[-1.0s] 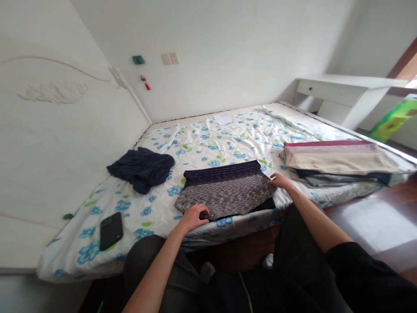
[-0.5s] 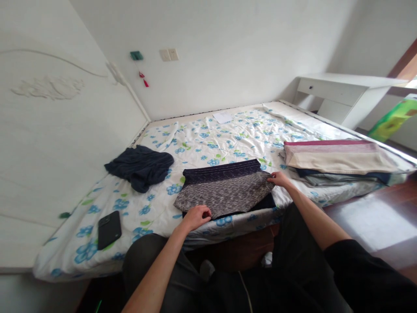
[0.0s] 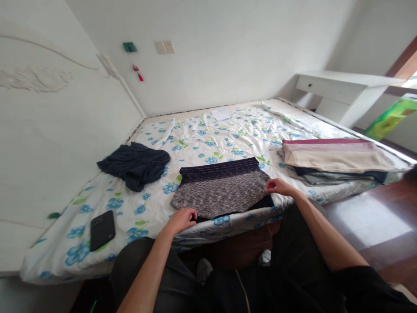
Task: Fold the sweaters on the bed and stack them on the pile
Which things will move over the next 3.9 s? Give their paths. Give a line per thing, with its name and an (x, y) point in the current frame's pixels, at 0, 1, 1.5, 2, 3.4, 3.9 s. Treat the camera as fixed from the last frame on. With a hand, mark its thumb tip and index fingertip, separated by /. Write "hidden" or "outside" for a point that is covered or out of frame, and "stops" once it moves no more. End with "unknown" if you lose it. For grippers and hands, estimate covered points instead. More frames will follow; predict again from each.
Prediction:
left hand: (193, 222)/(195, 220) (194, 223)/(195, 225) (179, 191)/(175, 193) unknown
right hand: (265, 192)/(268, 190) (268, 207)/(271, 207) (264, 177)/(267, 176) (256, 164)/(259, 165) (254, 169)/(258, 169) (257, 170)/(257, 165)

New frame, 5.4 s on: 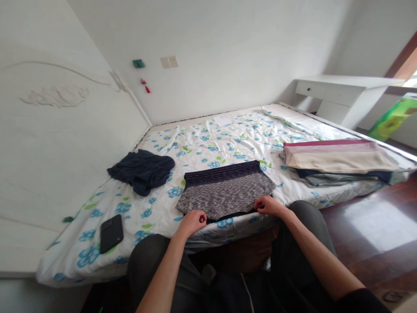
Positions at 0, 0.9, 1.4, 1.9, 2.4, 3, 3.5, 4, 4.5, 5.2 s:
left hand: (203, 222)/(205, 223) (209, 220)/(211, 217) (213, 219)/(217, 218) (218, 220)/(217, 221) (208, 193)/(208, 187) (196, 185)/(191, 177) stops
right hand: (260, 210)/(255, 211) (257, 207)/(254, 207) (252, 209)/(249, 210) (245, 203)/(247, 206) (233, 195)/(231, 185) (224, 190)/(225, 183) (198, 181)/(199, 175) (246, 167)/(248, 163) (249, 164)/(252, 165) (204, 177)/(203, 172)

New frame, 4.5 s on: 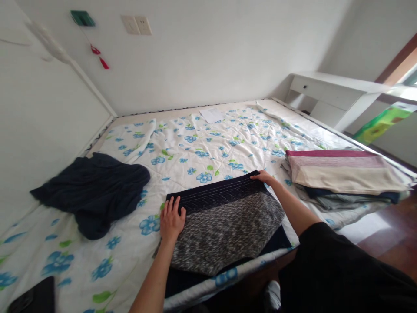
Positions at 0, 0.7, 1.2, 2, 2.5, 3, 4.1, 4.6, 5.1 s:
right hand: (251, 178)/(252, 178) (194, 200)/(192, 191) (204, 201)/(202, 191) (253, 184)/(251, 178) (255, 178)/(258, 176) (208, 194)/(203, 187) (250, 185)/(246, 180) (252, 177)/(255, 176) (255, 177)/(259, 172)

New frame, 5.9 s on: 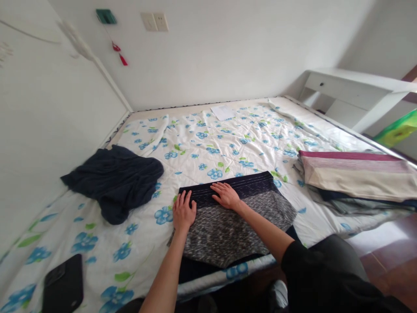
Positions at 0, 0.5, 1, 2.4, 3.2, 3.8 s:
left hand: (192, 201)/(190, 191) (191, 200)/(189, 190) (191, 200)/(189, 190) (191, 201)/(189, 190) (187, 212)/(183, 200) (230, 239)/(229, 222)
right hand: (212, 196)/(209, 187) (258, 182)/(255, 176) (262, 174)/(265, 172) (244, 186)/(242, 179) (279, 199)/(275, 189) (248, 226)/(244, 211)

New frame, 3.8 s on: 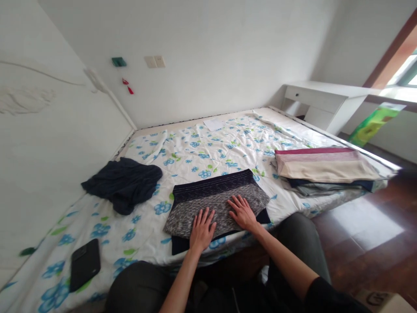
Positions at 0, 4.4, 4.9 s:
dark navy sweater: (124, 183) hidden (162, 175)

